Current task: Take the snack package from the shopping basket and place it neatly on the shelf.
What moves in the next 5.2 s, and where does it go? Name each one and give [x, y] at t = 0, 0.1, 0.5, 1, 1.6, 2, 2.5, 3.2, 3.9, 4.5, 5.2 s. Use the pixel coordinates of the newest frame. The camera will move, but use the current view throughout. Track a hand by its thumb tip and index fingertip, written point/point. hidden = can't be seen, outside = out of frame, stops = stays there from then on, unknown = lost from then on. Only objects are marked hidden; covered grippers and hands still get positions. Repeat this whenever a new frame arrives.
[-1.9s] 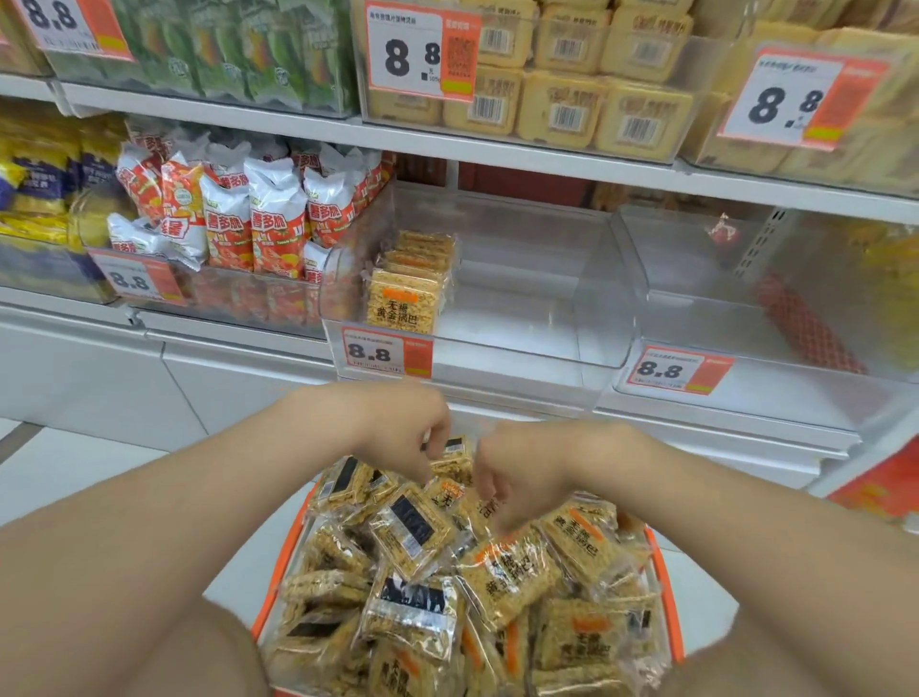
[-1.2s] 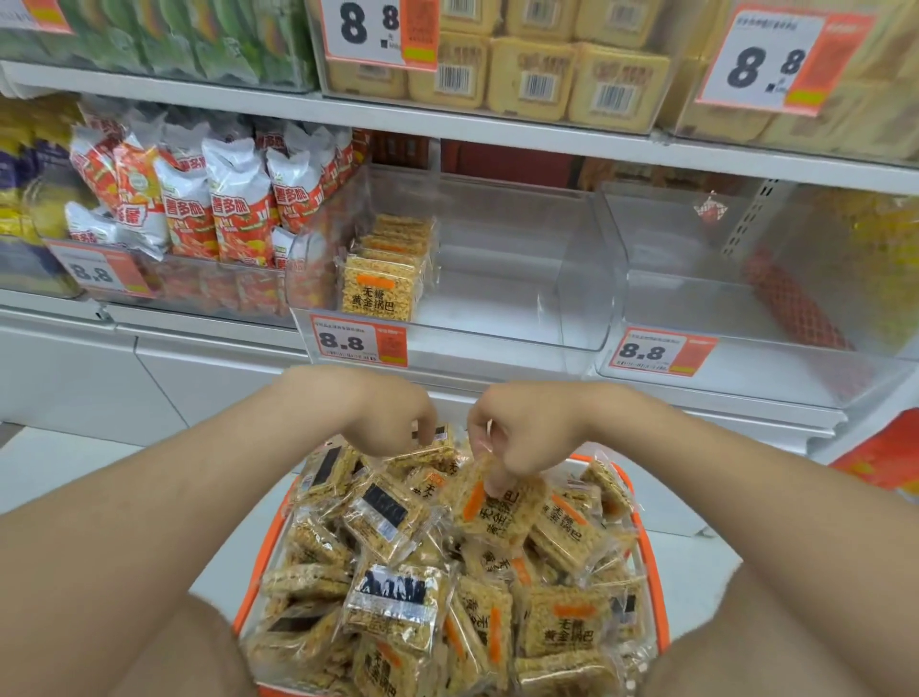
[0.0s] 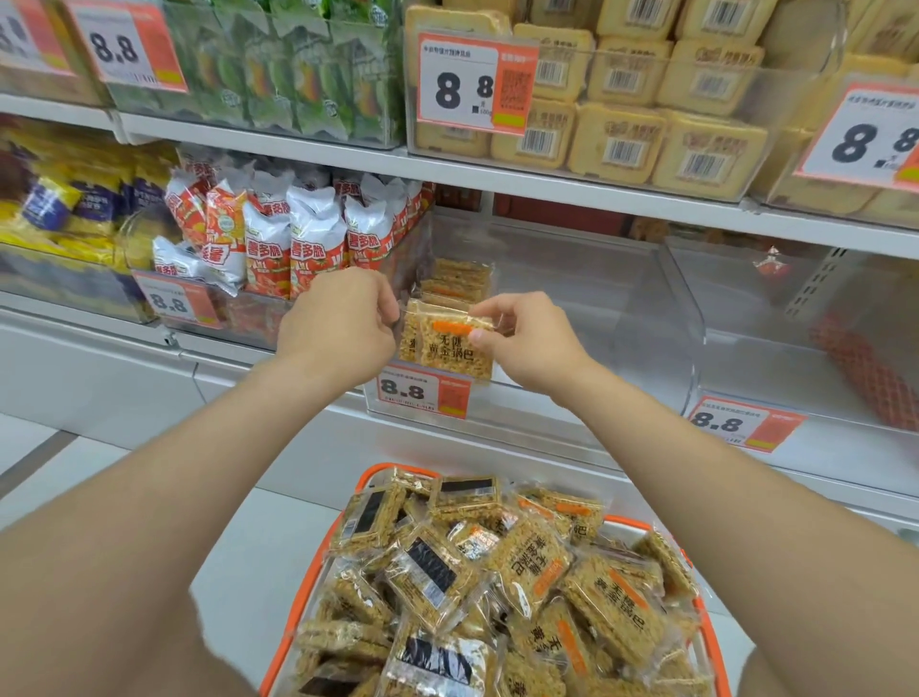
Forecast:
clear-wrapped rice cracker pack: [455, 343] [442, 349] [425, 345] [426, 343] [437, 337] stops
clear-wrapped rice cracker pack: [368, 517] [368, 517] [368, 517] [368, 517] [368, 517] [389, 507] [420, 493] [477, 324] [469, 300] [432, 346] [433, 348]
left hand: [368, 327]/[399, 323] [368, 327]/[400, 322] [369, 332]/[399, 324] [410, 353]/[372, 385] [397, 544]/[410, 490] [378, 543]/[409, 503] [409, 453]/[446, 462] [431, 276]/[434, 299] [388, 281]/[403, 272] [362, 348]/[421, 332] [462, 389]/[468, 386]
right hand: [471, 331]/[472, 314] [457, 345]/[464, 329] [437, 345]/[452, 331] [464, 334]/[458, 346] [455, 507]/[459, 520] [448, 504]/[448, 515] [488, 427]/[463, 441] [508, 331]/[536, 294] [505, 299]/[497, 282] [440, 364]/[463, 352] [521, 468]/[503, 490]

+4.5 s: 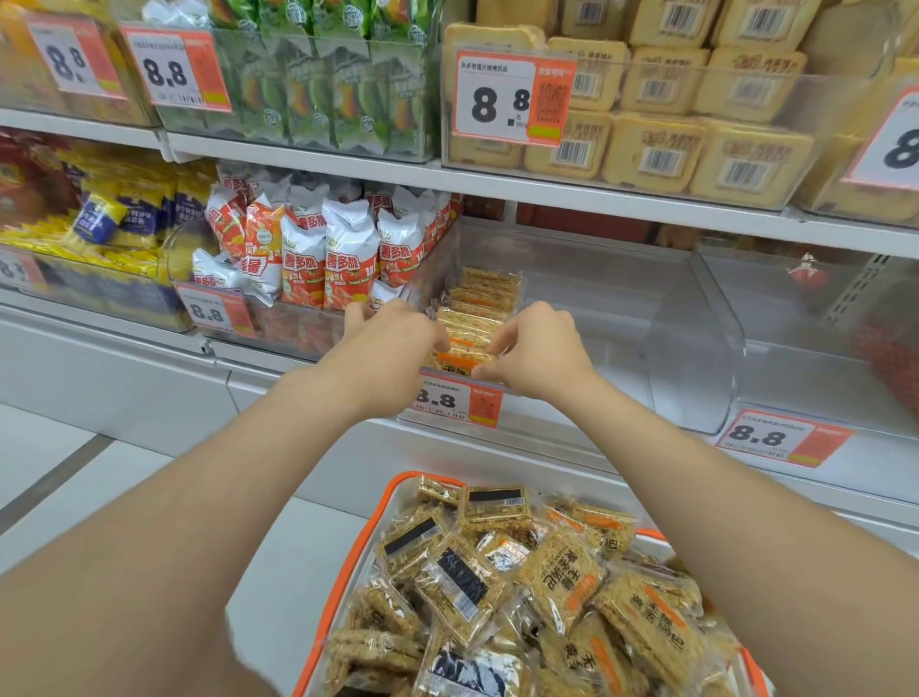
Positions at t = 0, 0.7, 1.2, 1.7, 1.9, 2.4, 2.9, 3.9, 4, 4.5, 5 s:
clear-wrapped rice cracker pack: [462, 583] [462, 583] [496, 609] [519, 564] [504, 534] [529, 414] [556, 312] [480, 368] [489, 375] stops
clear-wrapped rice cracker pack: [561, 576] [561, 576] [561, 576] [561, 576] [561, 576] [561, 576] [561, 576] [561, 576] [561, 576] [551, 586] [542, 592]
left hand: [394, 357]/[451, 341] [496, 399]/[502, 396] [450, 674]/[511, 563] [506, 622]/[526, 535] [557, 521]/[529, 519] [517, 338]/[515, 380] [423, 294]/[449, 289] [454, 386]/[469, 362] [489, 395]/[509, 352] [512, 521]/[513, 522] [511, 493]/[504, 498]
right hand: [469, 373]/[493, 361] [556, 479]/[537, 501] [574, 561]/[592, 579] [563, 513]/[569, 523] [561, 420]/[539, 415] [555, 353]/[542, 360] [575, 299]/[594, 293] [549, 381]/[517, 401] [545, 437]/[518, 464] [582, 633]/[528, 545] [552, 582]/[520, 547]

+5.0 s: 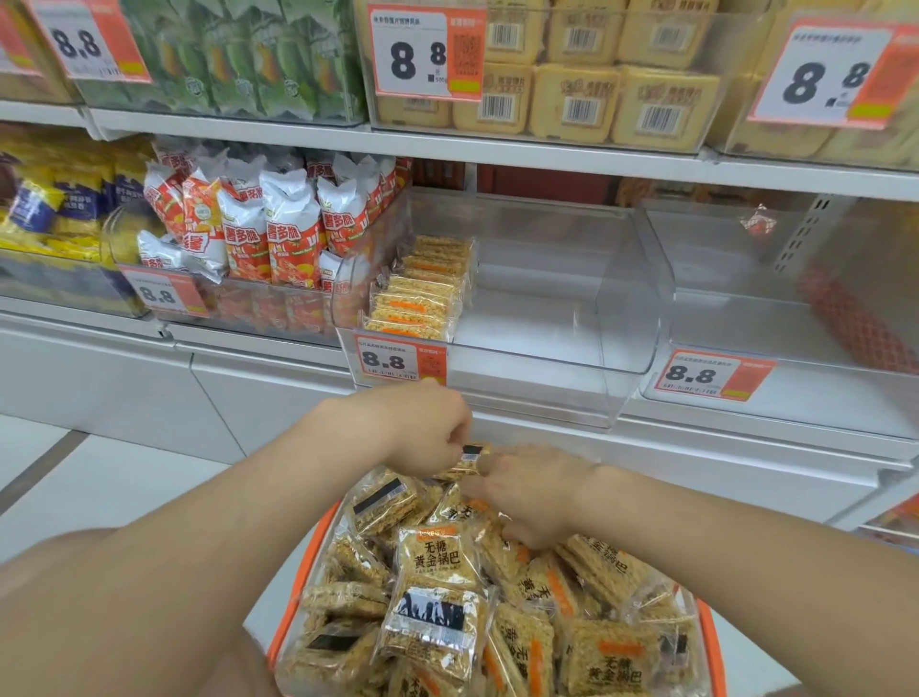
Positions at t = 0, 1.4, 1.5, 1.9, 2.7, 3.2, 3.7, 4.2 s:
clear-wrapped rice cracker pack: [498, 535] [480, 287] [476, 303] [468, 336] [418, 337] [405, 330] stops
left hand: [460, 444]/[455, 450] [410, 301]/[409, 290] [412, 334]/[411, 313] [391, 318]/[416, 327] [373, 279]/[403, 274] [332, 296]/[350, 278] [416, 312]/[428, 311] [504, 484]/[500, 475]
right hand: [507, 524]/[478, 496] [507, 301]/[516, 268] [505, 309]/[497, 280] [487, 332]/[481, 323] [455, 324]/[447, 329] [435, 320]/[435, 341] [494, 338]/[456, 352] [576, 558]/[588, 526]

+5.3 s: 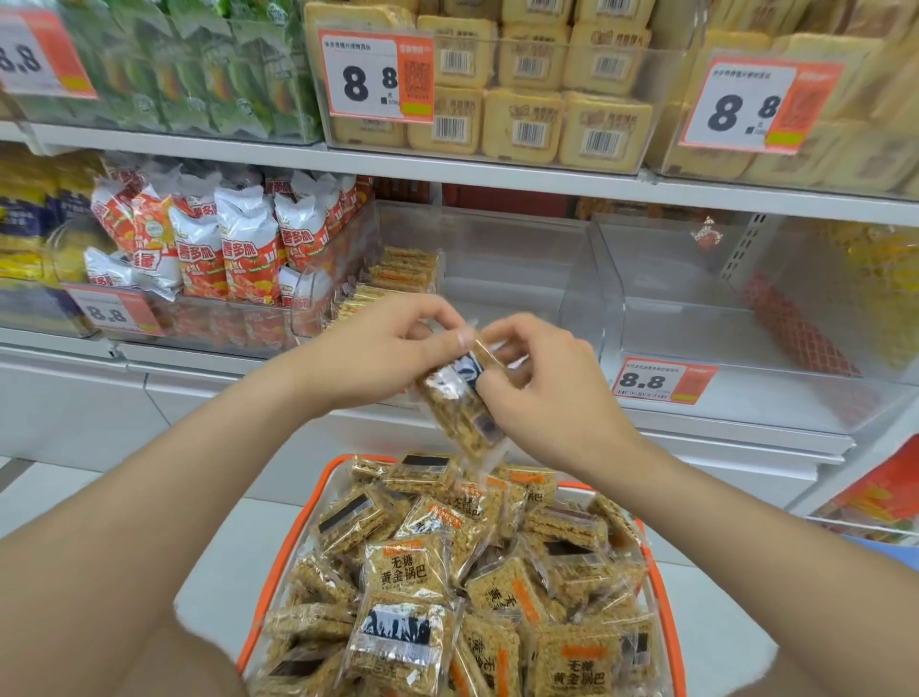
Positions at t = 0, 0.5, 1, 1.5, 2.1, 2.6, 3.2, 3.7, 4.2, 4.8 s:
clear-wrapped rice cracker pack: [467, 398] [464, 314] [484, 288] [465, 282] stops
clear-wrapped rice cracker pack: [399, 637] [399, 637] [399, 637] [399, 637] [399, 637] [399, 637] [393, 649] [423, 617] [436, 451] [428, 367]
left hand: [474, 330]/[469, 351] [380, 292]/[386, 317] [450, 358]/[409, 374] [455, 335]/[405, 359] [404, 306]/[409, 318] [429, 384]/[397, 406] [423, 683]/[441, 591] [449, 627]/[470, 540] [448, 403]/[442, 409] [411, 305]/[418, 327]
right hand: [486, 364]/[476, 342] [494, 321]/[492, 298] [506, 287]/[506, 261] [485, 286]/[481, 262] [487, 291]/[484, 252] [462, 310]/[470, 312] [498, 517]/[515, 528] [491, 500]/[503, 502] [468, 507]/[479, 430] [446, 377]/[455, 383]

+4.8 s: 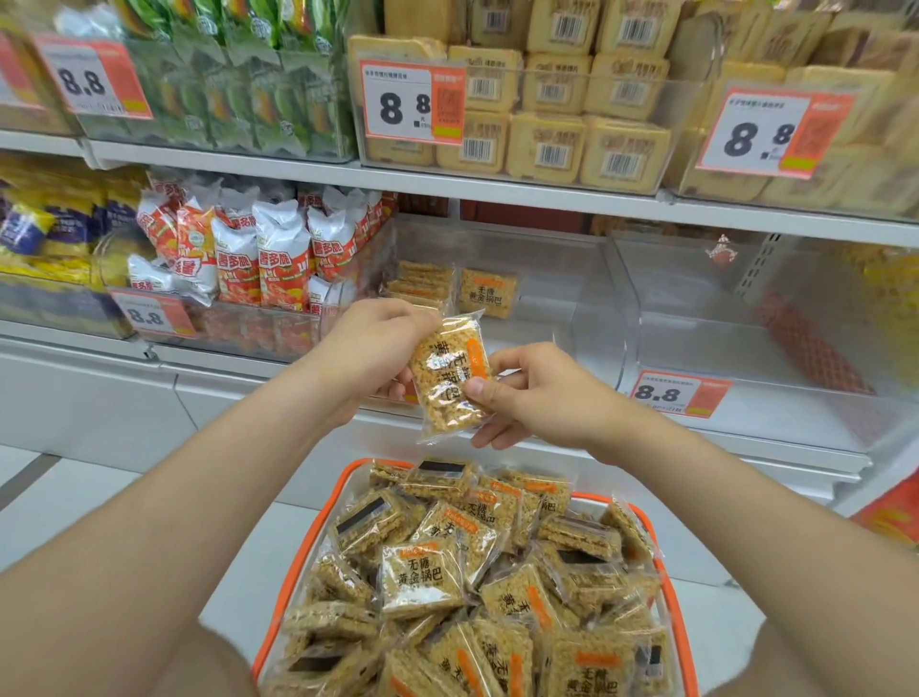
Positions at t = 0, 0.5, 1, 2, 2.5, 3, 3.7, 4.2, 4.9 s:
clear-wrapped rice cracker pack: [451, 374] [490, 280] [491, 312] [487, 295] stops
clear-wrapped rice cracker pack: [421, 576] [421, 576] [421, 576] [421, 576] [421, 576] [415, 585] [489, 473] [482, 374] [506, 309]
left hand: [437, 314]/[442, 335] [412, 290]/[416, 297] [447, 320]/[438, 318] [451, 310]/[452, 311] [467, 440]/[436, 456] [455, 605]/[468, 526] [500, 513]/[505, 430] [476, 426]/[491, 334] [442, 322]/[425, 321]
right hand: [469, 383]/[476, 390] [500, 292]/[513, 265] [514, 312]/[513, 294] [526, 307]/[520, 303] [529, 374]/[530, 388] [531, 513]/[532, 506] [520, 446]/[529, 472] [498, 362]/[512, 376] [518, 296]/[534, 289]

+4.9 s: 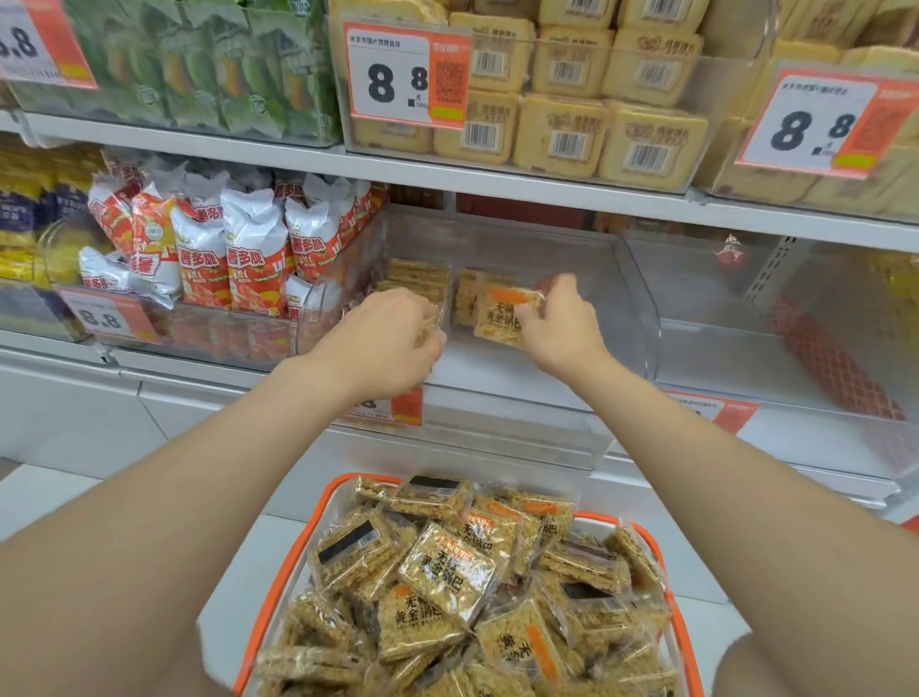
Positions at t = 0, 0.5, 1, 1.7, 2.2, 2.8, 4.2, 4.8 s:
clear-wrapped rice cracker pack: [508, 315] [482, 312] [485, 318] [481, 308] stops
clear-wrapped rice cracker pack: [448, 572] [448, 572] [448, 572] [447, 577] [463, 588] [513, 525] [477, 324] [478, 331]
left hand: [438, 332]/[418, 329] [439, 353]/[427, 329] [446, 342]/[441, 315] [454, 570]/[460, 533] [447, 598]/[491, 527] [515, 601]/[516, 487] [441, 359]/[434, 342] [451, 353]/[441, 339]
right hand: [523, 302]/[541, 294] [512, 311]/[522, 287] [529, 323]/[519, 284] [538, 522]/[559, 537] [525, 526]/[548, 544] [503, 531]/[501, 500] [521, 331]/[510, 301] [514, 314]/[494, 322]

